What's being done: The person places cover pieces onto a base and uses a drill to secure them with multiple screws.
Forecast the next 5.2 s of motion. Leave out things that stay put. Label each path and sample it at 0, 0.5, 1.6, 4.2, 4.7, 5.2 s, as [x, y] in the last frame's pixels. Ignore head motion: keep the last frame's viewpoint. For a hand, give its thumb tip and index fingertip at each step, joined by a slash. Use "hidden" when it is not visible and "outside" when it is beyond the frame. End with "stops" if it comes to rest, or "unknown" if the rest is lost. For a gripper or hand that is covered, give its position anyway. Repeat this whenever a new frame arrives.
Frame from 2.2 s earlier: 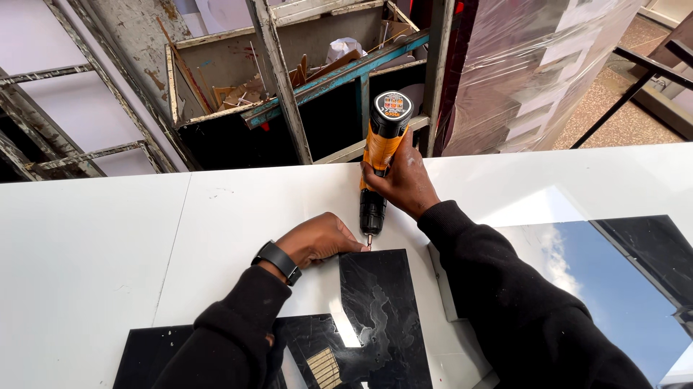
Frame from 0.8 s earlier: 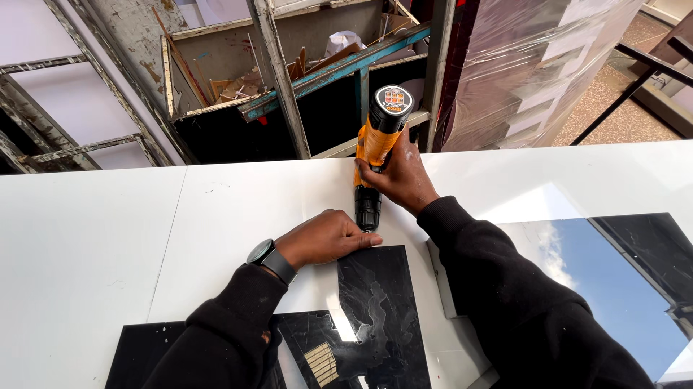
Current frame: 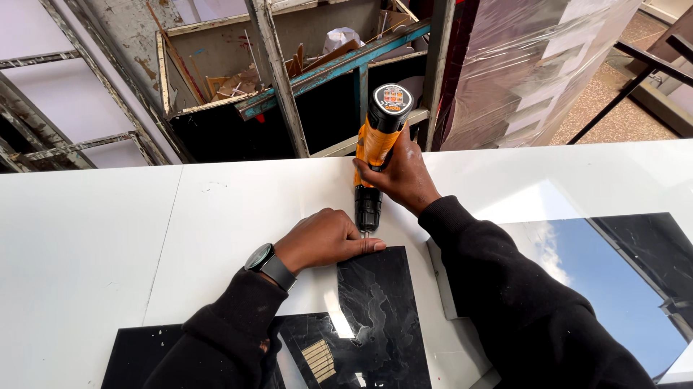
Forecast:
orange and black cordless drill: [375, 156] [373, 156] [418, 132] outside outside outside
right hand: [359, 165]/[382, 128] [358, 164]/[380, 129] [399, 132]/[432, 112] outside outside outside

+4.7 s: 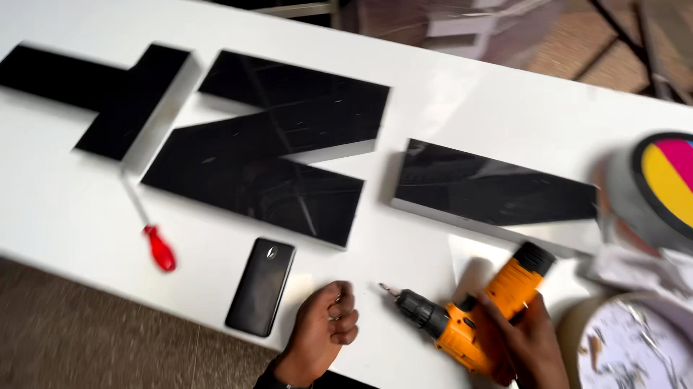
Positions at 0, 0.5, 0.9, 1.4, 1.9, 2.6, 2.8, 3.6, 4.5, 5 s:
orange and black cordless drill: [479, 324] [496, 338] [490, 344] [493, 344] [470, 320] [457, 301] stops
left hand: [342, 290]/[348, 293] [360, 271]/[374, 261] [377, 275]/[393, 269] [371, 273]/[388, 271] [319, 262]/[323, 296] [316, 266]/[301, 306] [308, 264]/[294, 307] [293, 226]/[297, 265] [273, 211]/[273, 245] [273, 207]/[273, 243]
right hand: [483, 297]/[498, 299] [498, 333]/[517, 321] [488, 344]/[508, 326] [487, 341]/[509, 321] [486, 304]/[487, 303] [292, 283]/[287, 260] [284, 262]/[286, 257] [370, 164]/[366, 161] [399, 167]/[396, 173] [404, 178]/[404, 185]

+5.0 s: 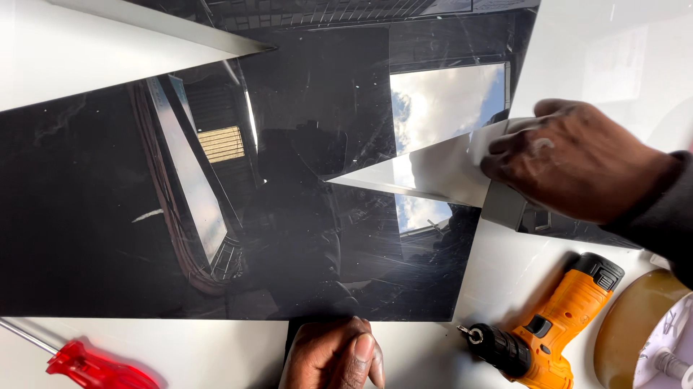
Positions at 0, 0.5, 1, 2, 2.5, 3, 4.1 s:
orange and black cordless drill: [550, 327] [550, 327] [550, 327] [550, 327] [550, 327] [550, 327] outside
left hand: [367, 335]/[375, 388] [368, 340]/[374, 382] [371, 343]/[377, 381] [368, 323]/[374, 363] [482, 352]/[508, 323] outside outside
right hand: [508, 164]/[505, 173] [512, 176]/[494, 180] [517, 184]/[489, 175] [532, 176]/[510, 162] [527, 347]/[460, 382] [490, 307]/[472, 260] [621, 379]/[652, 359]

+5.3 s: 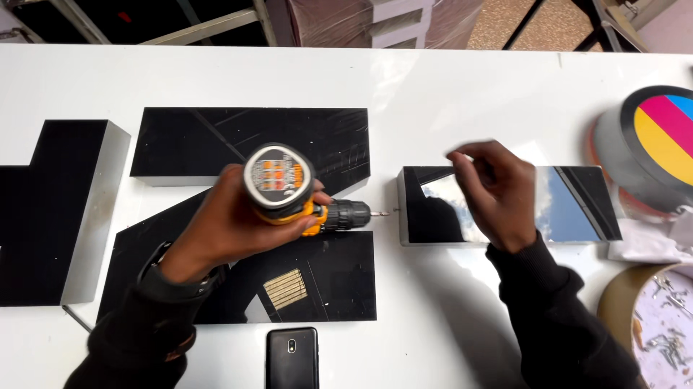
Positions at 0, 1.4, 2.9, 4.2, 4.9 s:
orange and black cordless drill: [298, 203] [347, 182] [344, 183] [345, 181] [340, 176]
left hand: [317, 221]/[322, 198] [356, 202]/[348, 188] [350, 199]/[335, 192] [351, 197]/[344, 187] [356, 195]/[349, 179]
right hand: [453, 156]/[449, 160] [448, 192]/[447, 201] stops

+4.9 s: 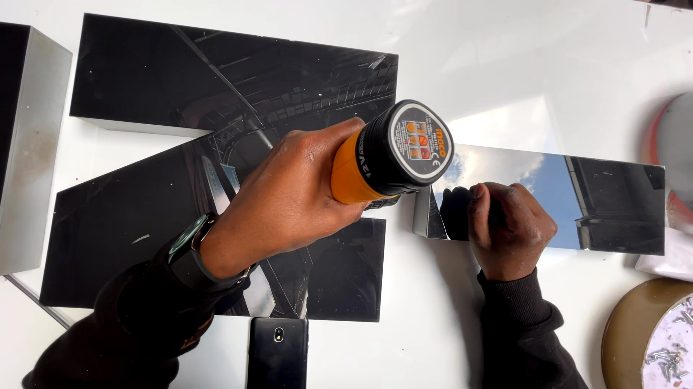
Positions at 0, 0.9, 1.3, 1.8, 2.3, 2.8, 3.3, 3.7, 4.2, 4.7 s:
orange and black cordless drill: [366, 168] [378, 165] [384, 161] [379, 157] [376, 206] [202, 384] outside outside outside outside
small metal screw: hidden hidden hidden hidden hidden [451, 270] [374, 351] hidden hidden hidden
left hand: [385, 196]/[379, 174] [376, 186]/[371, 175] [373, 184]/[371, 173] [382, 182]/[372, 170] [388, 224]/[399, 198] [276, 362]/[246, 336] outside unknown
right hand: [485, 185]/[481, 195] [483, 185]/[482, 195] [481, 185]/[481, 195] [483, 183]/[481, 194] [483, 185]/[478, 193] [497, 285]/[489, 258] [418, 334]/[373, 338] [412, 352]/[379, 315] [440, 357]/[424, 342] [445, 353]/[444, 370]

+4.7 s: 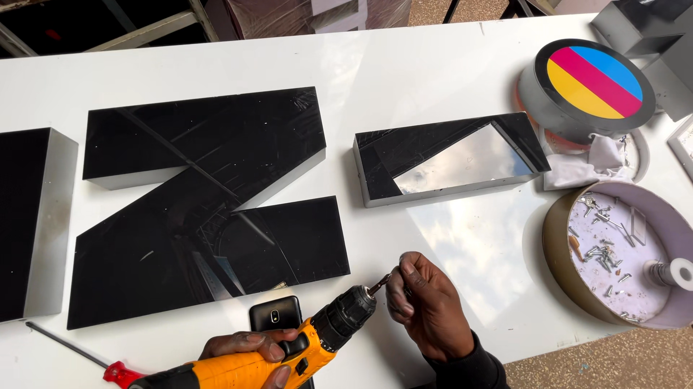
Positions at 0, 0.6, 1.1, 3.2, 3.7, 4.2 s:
orange and black cordless drill: [279, 359] [292, 359] [293, 362] [474, 317] [481, 323] [486, 328]
white cloth: [587, 164] [587, 164] [587, 164] [674, 261] outside outside
round cover with yellow, magenta and blue stripes: [592, 85] [592, 85] [592, 85] [592, 85] [592, 85] [589, 57]
left hand: [283, 371]/[259, 341] [311, 377]/[288, 345] [319, 375]/[308, 353] [420, 333]/[428, 317] unknown
right hand: [403, 266]/[406, 279] [415, 283]/[423, 296] [393, 293]/[408, 290] outside [682, 149]/[687, 158] [657, 75]/[641, 103]

